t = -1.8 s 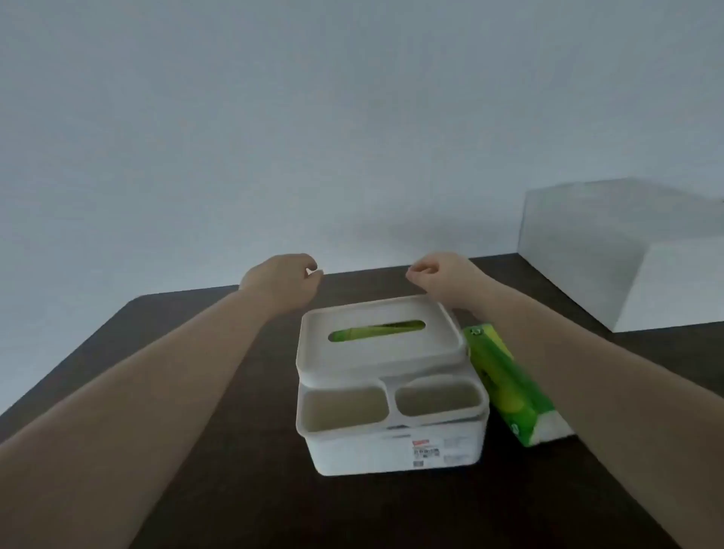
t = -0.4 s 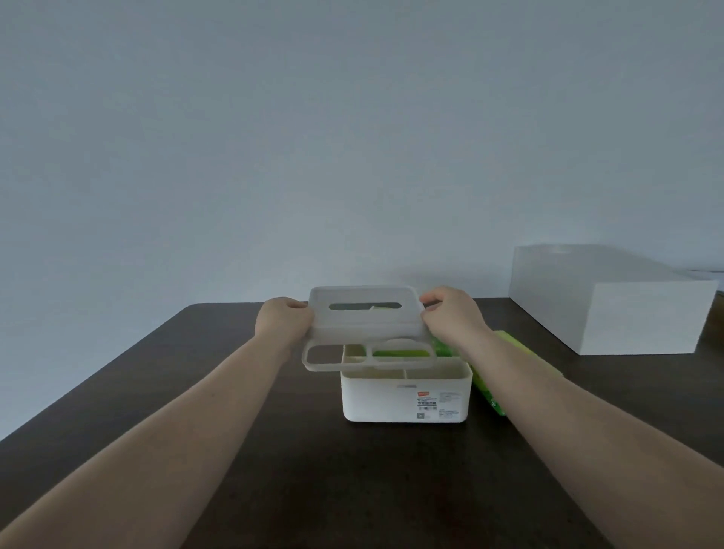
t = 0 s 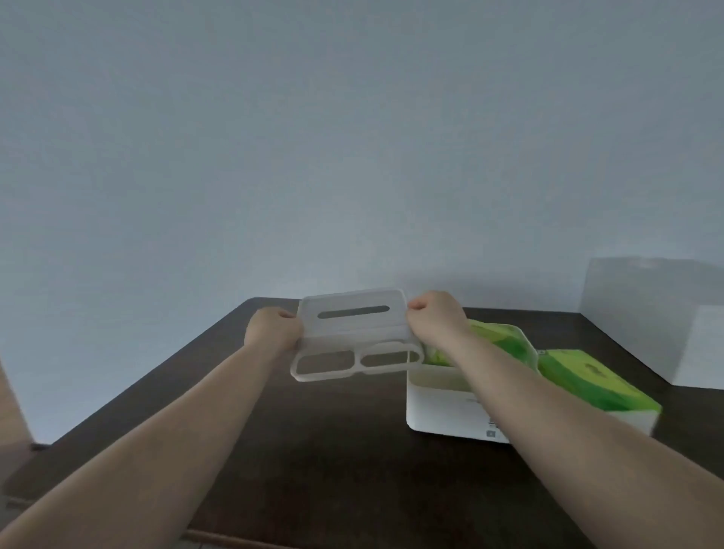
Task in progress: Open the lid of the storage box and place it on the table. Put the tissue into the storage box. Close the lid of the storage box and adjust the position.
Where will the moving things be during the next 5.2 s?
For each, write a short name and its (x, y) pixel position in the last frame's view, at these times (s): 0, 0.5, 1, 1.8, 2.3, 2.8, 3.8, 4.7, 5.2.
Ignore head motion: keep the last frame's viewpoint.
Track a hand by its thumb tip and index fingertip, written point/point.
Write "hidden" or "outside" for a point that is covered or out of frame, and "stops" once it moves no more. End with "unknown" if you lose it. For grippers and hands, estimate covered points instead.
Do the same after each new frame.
white slotted box lid: (355, 332) (301, 370) (309, 376) (291, 370) (291, 370) (291, 370) (291, 370) (310, 375) (318, 362)
crumpled green tissue pack: (489, 343) (489, 343) (489, 343) (474, 345) (469, 340) (440, 280) (436, 315) stops
full green tissue pack: (596, 387) (596, 387) (596, 387) (576, 401) (576, 397) (562, 328) (479, 346) (476, 339) (476, 339)
left hand: (289, 330)/(302, 327) (235, 377)/(243, 377) (246, 379)/(252, 378) (451, 311)/(426, 325) (435, 324)/(436, 322) (418, 274)/(419, 275) (394, 327)/(396, 328) (265, 361)/(256, 362) (276, 352)/(274, 358)
right hand: (420, 315)/(410, 331) (345, 355)/(344, 364) (356, 363)/(352, 370) (557, 358)/(556, 347) (559, 392)/(566, 352) (548, 329)/(569, 287) (466, 361)/(448, 323) (346, 365)/(343, 351) (359, 347)/(362, 351)

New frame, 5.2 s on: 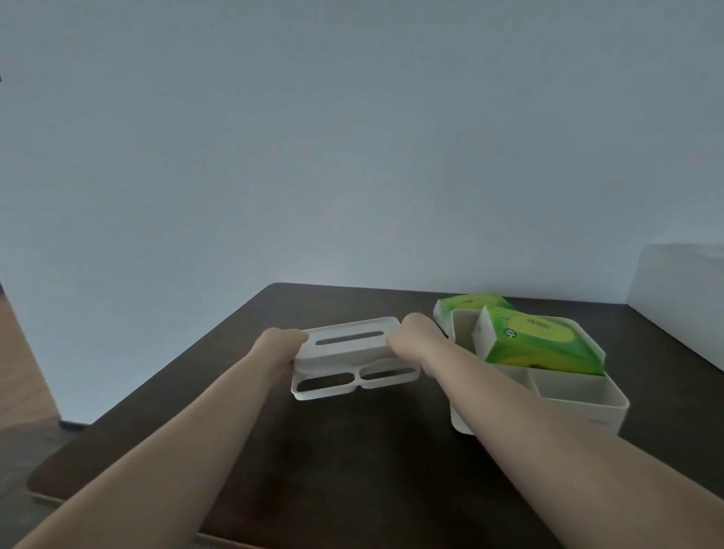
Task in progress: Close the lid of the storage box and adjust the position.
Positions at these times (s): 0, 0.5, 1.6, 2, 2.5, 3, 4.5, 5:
white slotted box lid: (353, 354) (474, 289) (529, 346) (521, 345) (520, 348) (523, 347) (540, 350) (585, 327)
white storage box: (537, 388) (537, 388) (537, 388) (537, 388) (537, 388) (537, 388) (549, 412) (594, 382)
full green tissue pack: (539, 340) (539, 340) (539, 340) (539, 340) (539, 340) (539, 340) (555, 341) (600, 318)
left hand: (307, 342)/(304, 348) (418, 270)/(409, 276) (453, 316)/(461, 319) (455, 317)/(465, 326) (464, 312)/(459, 318) (464, 299)/(440, 306) unknown
right hand: (398, 339)/(400, 343) (527, 274)/(539, 290) (584, 335)/(580, 340) (574, 327)/(559, 331) (572, 326)/(566, 332) (571, 314)/(580, 310) (622, 399)/(618, 418) (661, 385)/(661, 389)

